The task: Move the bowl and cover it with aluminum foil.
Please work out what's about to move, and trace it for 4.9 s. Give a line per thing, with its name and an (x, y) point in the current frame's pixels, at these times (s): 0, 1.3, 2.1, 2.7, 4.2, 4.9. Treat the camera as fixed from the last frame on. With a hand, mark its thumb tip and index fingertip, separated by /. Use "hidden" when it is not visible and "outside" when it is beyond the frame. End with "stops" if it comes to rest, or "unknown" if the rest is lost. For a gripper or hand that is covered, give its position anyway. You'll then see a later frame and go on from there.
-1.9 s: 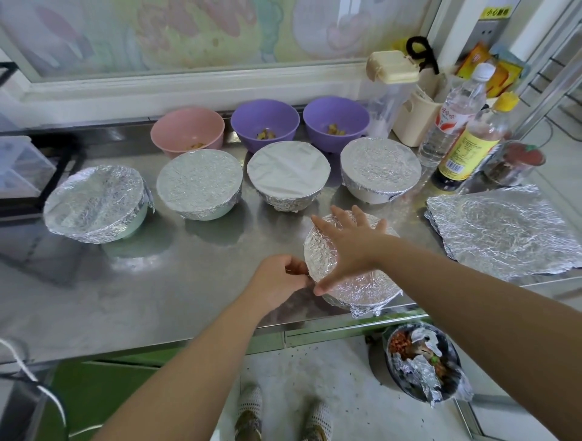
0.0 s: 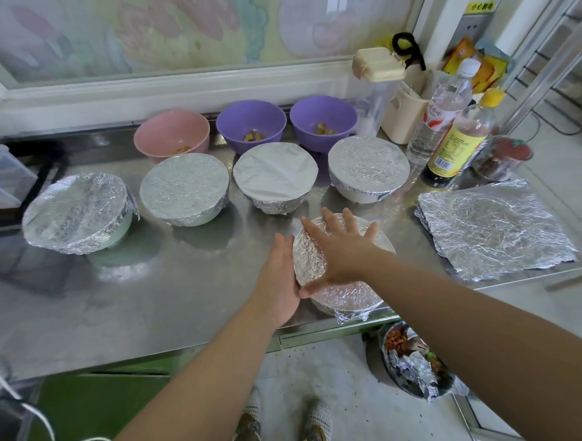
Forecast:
left hand: (291, 237)/(303, 235) (332, 312)/(308, 294) (313, 308)/(308, 311) (313, 309)/(317, 303) (297, 224)/(337, 250) (291, 266)/(300, 270)

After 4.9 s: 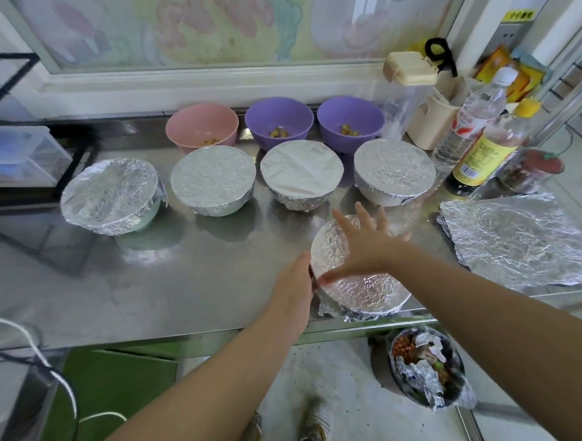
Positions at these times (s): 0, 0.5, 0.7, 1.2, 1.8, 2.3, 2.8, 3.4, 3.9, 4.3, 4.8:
left hand: (312, 262)/(321, 267) (309, 230)/(329, 240) (305, 261)/(307, 252) (324, 304)/(320, 303) (316, 312)/(317, 298) (328, 297)/(324, 294) (323, 298)/(309, 281) (328, 292)/(325, 277) (323, 293)/(322, 265) (318, 280)/(315, 259) (305, 247)/(326, 245)
right hand: (316, 286)/(335, 209) (317, 277)/(343, 211) (315, 273)/(343, 210) (317, 276)/(344, 211) (316, 275)/(344, 211) (316, 275)/(344, 211) (316, 275)/(345, 211) (315, 274)/(344, 211) (314, 274)/(345, 212) (310, 268)/(347, 211) (308, 271)/(347, 212)

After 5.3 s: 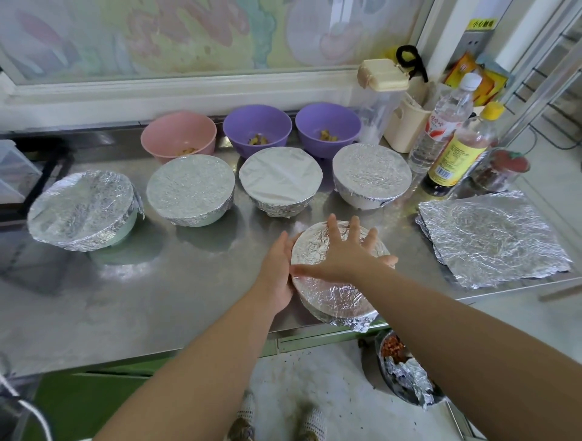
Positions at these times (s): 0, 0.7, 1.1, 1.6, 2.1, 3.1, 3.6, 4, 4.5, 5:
pink bowl: (339, 279) (342, 278) (344, 277) (345, 276) (345, 276) (344, 276) (346, 273) (353, 271) stops
crinkled aluminum foil cover: (340, 270) (343, 269) (345, 268) (346, 267) (345, 267) (345, 267) (347, 264) (353, 261) stops
left hand: (285, 236)/(311, 238) (292, 242)/(302, 232) (274, 240)/(283, 236) (307, 296)/(299, 273) (302, 287)/(302, 283) (296, 289)/(303, 277) (300, 268)/(299, 253) (288, 260)/(291, 249) (313, 283)/(311, 273) (304, 279)/(308, 275)
right hand: (287, 273)/(333, 217) (308, 249)/(331, 215) (302, 292)/(307, 217) (301, 292)/(307, 220) (301, 292)/(306, 220) (300, 292)/(307, 219) (296, 269)/(328, 210) (307, 265)/(340, 202) (314, 293)/(324, 218) (314, 293)/(323, 217)

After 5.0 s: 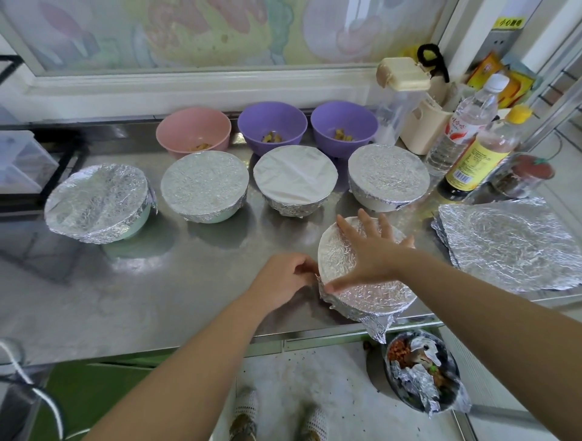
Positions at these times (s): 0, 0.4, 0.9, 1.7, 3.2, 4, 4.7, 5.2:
left hand: (315, 281)/(320, 276) (317, 280)/(313, 273) (319, 273)/(323, 266) (319, 260)/(338, 254) (329, 303)/(320, 282) (322, 298)/(322, 293) (325, 293)/(334, 282) (304, 248)/(342, 247)

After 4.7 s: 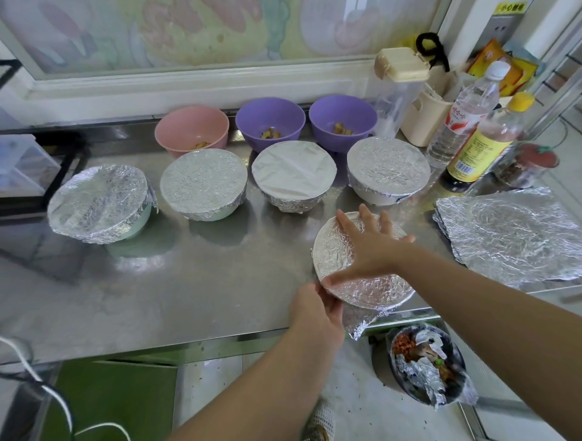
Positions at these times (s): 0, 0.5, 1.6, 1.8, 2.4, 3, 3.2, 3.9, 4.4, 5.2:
pink bowl: (363, 270) (363, 270) (353, 267) (353, 267) (352, 267) (351, 267) (351, 268) (353, 267) (348, 262) (346, 262)
crinkled aluminum foil cover: (364, 260) (364, 260) (354, 258) (353, 257) (352, 258) (352, 258) (352, 259) (354, 258) (349, 253) (347, 254)
left hand: (326, 289)/(335, 277) (304, 243)/(342, 242) (290, 259)/(297, 251) (321, 309)/(316, 287) (318, 287)/(310, 287) (316, 284)/(313, 280) (315, 276)/(313, 276) (312, 271)/(313, 261) (288, 243)/(296, 239) (301, 250)/(319, 240)
right hand: (324, 289)/(337, 214) (324, 289)/(337, 214) (313, 288)/(323, 209) (313, 294)/(319, 215) (311, 292)/(320, 214) (309, 292)/(320, 214) (309, 292)/(320, 214) (308, 290)/(320, 214) (310, 277)/(326, 204) (307, 280)/(321, 209)

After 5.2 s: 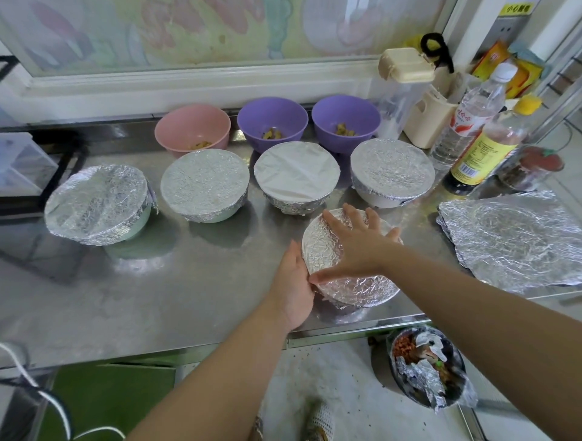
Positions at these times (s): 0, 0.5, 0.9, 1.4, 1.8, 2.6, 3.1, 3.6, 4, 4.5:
left hand: (304, 254)/(323, 243) (297, 226)/(325, 235) (294, 228)/(324, 231) (322, 294)/(329, 302) (321, 291)/(325, 296) (322, 307)/(319, 303) (337, 313)/(335, 310) (317, 288)/(339, 285) (310, 264)/(335, 259) (303, 262)/(321, 258)
right hand: (310, 284)/(324, 212) (307, 280)/(327, 210) (304, 277)/(329, 209) (304, 276)/(329, 210) (304, 276)/(329, 211) (304, 276)/(329, 211) (303, 277)/(329, 212) (304, 276)/(329, 212) (302, 277)/(329, 212) (319, 255)/(353, 208)

